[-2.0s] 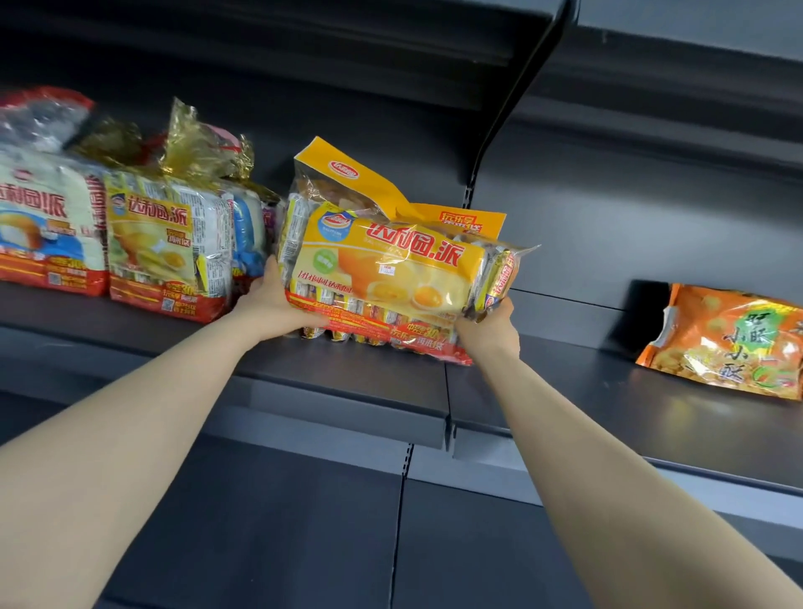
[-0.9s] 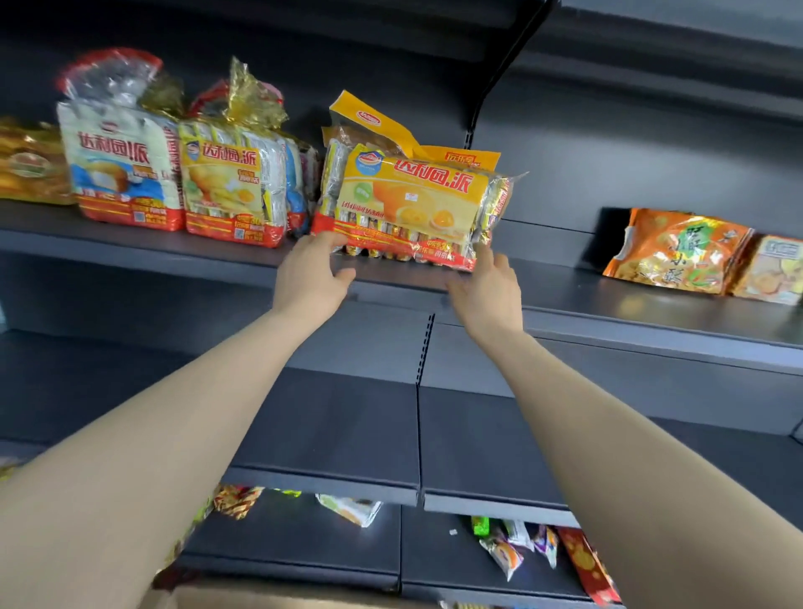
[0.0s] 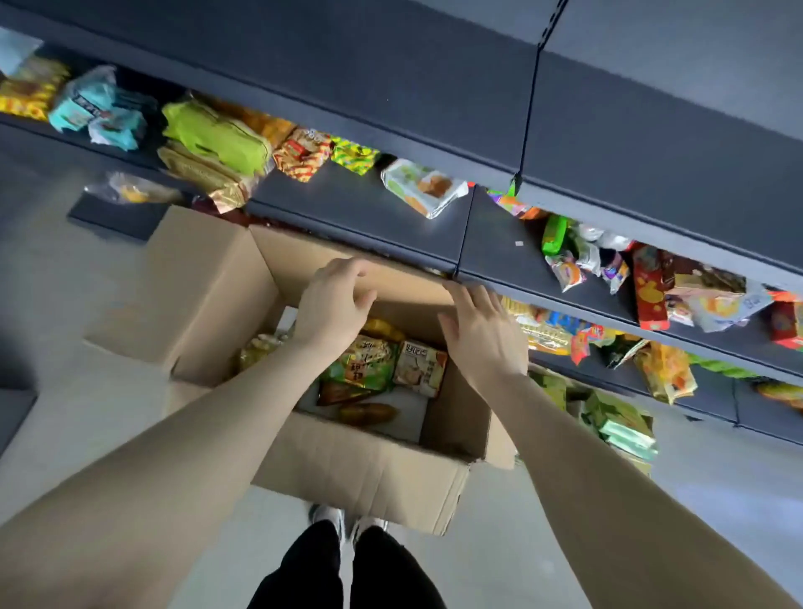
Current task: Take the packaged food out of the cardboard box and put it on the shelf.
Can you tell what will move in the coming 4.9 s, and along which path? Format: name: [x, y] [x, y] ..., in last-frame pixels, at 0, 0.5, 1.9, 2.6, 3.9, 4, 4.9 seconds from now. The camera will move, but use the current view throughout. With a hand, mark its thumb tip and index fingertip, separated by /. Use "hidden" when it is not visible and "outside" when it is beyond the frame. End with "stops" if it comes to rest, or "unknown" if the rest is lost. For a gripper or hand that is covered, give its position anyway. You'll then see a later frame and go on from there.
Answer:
red and pink pie bag with gold top: hidden [287, 356] [287, 356] [287, 356] [335, 357] [335, 355] [344, 352]
yellow pie bag with gold top: [257, 352] [257, 352] [257, 352] [257, 352] hidden hidden [276, 344]
green rice cracker bags: [361, 363] [361, 363] [357, 375] [390, 361] [375, 387] stops
left hand: [372, 292]/[370, 270] [336, 373]/[334, 357] [334, 370]/[336, 352] [330, 371]/[326, 358] [294, 319]/[306, 318] [299, 314]/[310, 315] [285, 366]/[260, 332]
right hand: [445, 316]/[449, 287] [405, 377]/[406, 358] [375, 369]/[374, 365] [412, 361]/[411, 353] [348, 366]/[353, 318] [348, 369]/[353, 326] [339, 353]/[366, 345]

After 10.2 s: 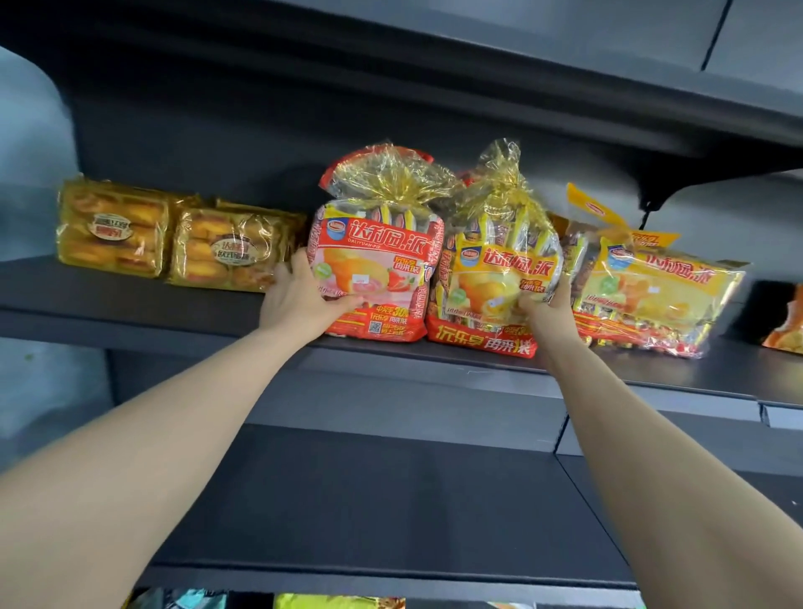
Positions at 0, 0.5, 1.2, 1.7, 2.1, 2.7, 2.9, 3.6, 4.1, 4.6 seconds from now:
left hand: [363, 299]/[307, 257] [356, 336]/[322, 285] outside outside outside outside outside outside outside outside
right hand: [518, 299]/[545, 277] [526, 351]/[549, 317] outside outside outside outside outside outside outside outside

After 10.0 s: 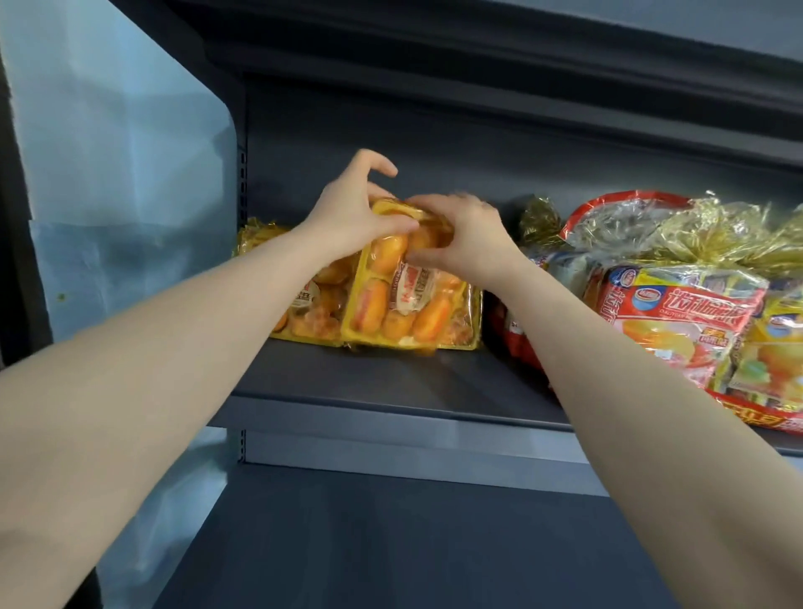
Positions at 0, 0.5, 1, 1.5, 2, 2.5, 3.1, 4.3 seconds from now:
yellow tray of small cakes: [404, 283] [435, 311] [435, 309] [440, 316] [440, 316] hidden hidden hidden
left hand: [419, 224]/[395, 172] [388, 347]/[392, 310] [389, 350]/[392, 314] [411, 364]/[412, 329] [585, 590]/[588, 546] outside outside outside
right hand: [405, 255]/[406, 193] [465, 320]/[489, 293] [462, 321]/[484, 292] [508, 366]/[503, 334] outside/[671, 553] outside outside outside

